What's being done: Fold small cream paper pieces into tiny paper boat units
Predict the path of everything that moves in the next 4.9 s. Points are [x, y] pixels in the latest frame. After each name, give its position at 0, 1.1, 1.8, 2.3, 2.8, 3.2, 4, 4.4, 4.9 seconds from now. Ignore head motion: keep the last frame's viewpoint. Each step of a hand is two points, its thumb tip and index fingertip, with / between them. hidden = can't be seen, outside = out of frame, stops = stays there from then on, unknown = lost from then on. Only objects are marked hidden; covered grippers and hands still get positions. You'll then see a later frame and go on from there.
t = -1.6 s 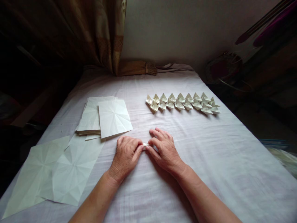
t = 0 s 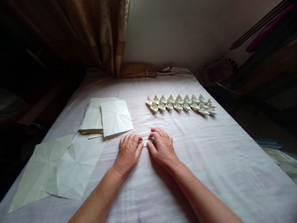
small cream paper boat: [145, 143] [146, 143] [145, 146] [148, 149] stops
left hand: [142, 144]/[142, 143] [141, 145]/[141, 144] [136, 146]/[138, 146] [141, 150]/[146, 150] [143, 152]/[147, 151] [145, 152]/[147, 152] [144, 153]/[148, 153] [141, 151]/[145, 144] [140, 150]/[143, 142]
right hand: [149, 142]/[148, 139] [147, 144]/[149, 138] [153, 146]/[150, 144] [151, 147]/[149, 150] [152, 146]/[150, 149] [150, 145]/[151, 148] [150, 142]/[150, 145] [157, 154]/[157, 150] [157, 156]/[156, 154]

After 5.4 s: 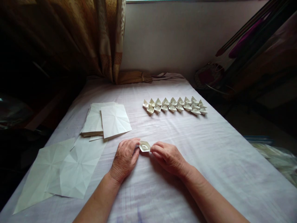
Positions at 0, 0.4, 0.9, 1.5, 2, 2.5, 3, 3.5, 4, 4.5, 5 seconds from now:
small cream paper boat: [145, 147] [145, 146] [145, 146] [146, 147] [146, 147] [147, 147] [147, 148] [180, 115] [189, 112] stops
left hand: [137, 149]/[141, 144] [137, 149]/[142, 143] [138, 149]/[142, 140] [138, 148]/[141, 147] [136, 149]/[140, 144] [138, 148]/[141, 144] [138, 148]/[142, 146] [135, 146]/[138, 137] [135, 145]/[138, 140] stops
right hand: [155, 151]/[151, 153] [154, 151]/[151, 152] [154, 150]/[151, 149] [155, 149]/[154, 154] [157, 148]/[154, 149] [159, 150]/[156, 150] [157, 149]/[154, 152] [185, 124]/[184, 122] [192, 116]/[192, 115] stops

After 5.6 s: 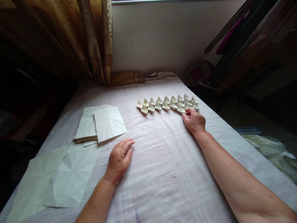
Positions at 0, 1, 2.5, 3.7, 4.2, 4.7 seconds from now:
creased cream paper sheet: [110, 123] [110, 123] [134, 140] [143, 155] [137, 155] [136, 155]
left hand: [131, 147]/[134, 143] [126, 147]/[131, 142] [145, 161]/[152, 155] [138, 164]/[141, 154] [148, 177]/[146, 158] [147, 175]/[146, 156]
right hand: [183, 114]/[185, 112] [164, 129]/[163, 131] [153, 152]/[146, 149] [148, 149]/[153, 154] [148, 145]/[151, 151] [146, 145]/[150, 150]

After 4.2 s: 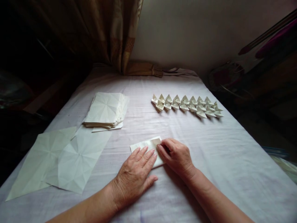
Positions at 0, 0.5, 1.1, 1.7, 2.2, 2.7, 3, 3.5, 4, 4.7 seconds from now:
left hand: [158, 179]/[158, 157] [157, 177]/[157, 156] [156, 174]/[156, 156] [155, 174]/[157, 156] [155, 172]/[157, 156] stops
right hand: [160, 144]/[163, 151] [159, 143]/[162, 150] [159, 143]/[161, 149] [160, 142]/[160, 136] [161, 142]/[160, 145] stops

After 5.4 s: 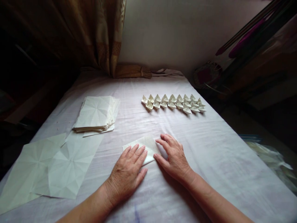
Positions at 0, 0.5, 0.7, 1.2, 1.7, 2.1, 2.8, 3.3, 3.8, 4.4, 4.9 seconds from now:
creased cream paper sheet: [142, 151] [141, 149] [141, 149] [141, 150] [140, 153] [139, 154] [141, 154] [139, 153] [150, 152] [147, 152] [147, 146]
left hand: [146, 168]/[148, 152] [145, 168]/[148, 152] [144, 169]/[150, 155] [141, 176]/[149, 163] [127, 188]/[135, 172] [123, 191]/[132, 176] [132, 180]/[130, 177] [130, 164]/[131, 171] [134, 144]/[138, 141] [137, 167]/[144, 163] [138, 150]/[139, 137]
right hand: [157, 153]/[156, 142] [154, 160]/[147, 147] [158, 167]/[150, 154] [163, 169]/[153, 157] [163, 168]/[154, 157] [158, 172]/[150, 159] [167, 169]/[158, 158] [157, 161]/[147, 156] [158, 166]/[152, 165] [153, 164]/[149, 163] [155, 145]/[158, 152]

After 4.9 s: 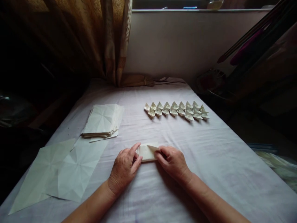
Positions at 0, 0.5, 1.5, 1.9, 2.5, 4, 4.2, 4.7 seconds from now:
left hand: [139, 156]/[141, 144] [148, 169]/[152, 155] [148, 168]/[152, 154] [148, 167]/[151, 154] [147, 170]/[153, 160] [132, 152]/[139, 147] [129, 151]/[138, 145] [133, 162]/[141, 155]
right hand: [157, 152]/[159, 159] [155, 148]/[158, 155] [155, 147]/[157, 139] [155, 157]/[150, 156] [160, 162]/[157, 162] [143, 167]/[141, 156] [138, 163]/[138, 151] [142, 174]/[139, 164]

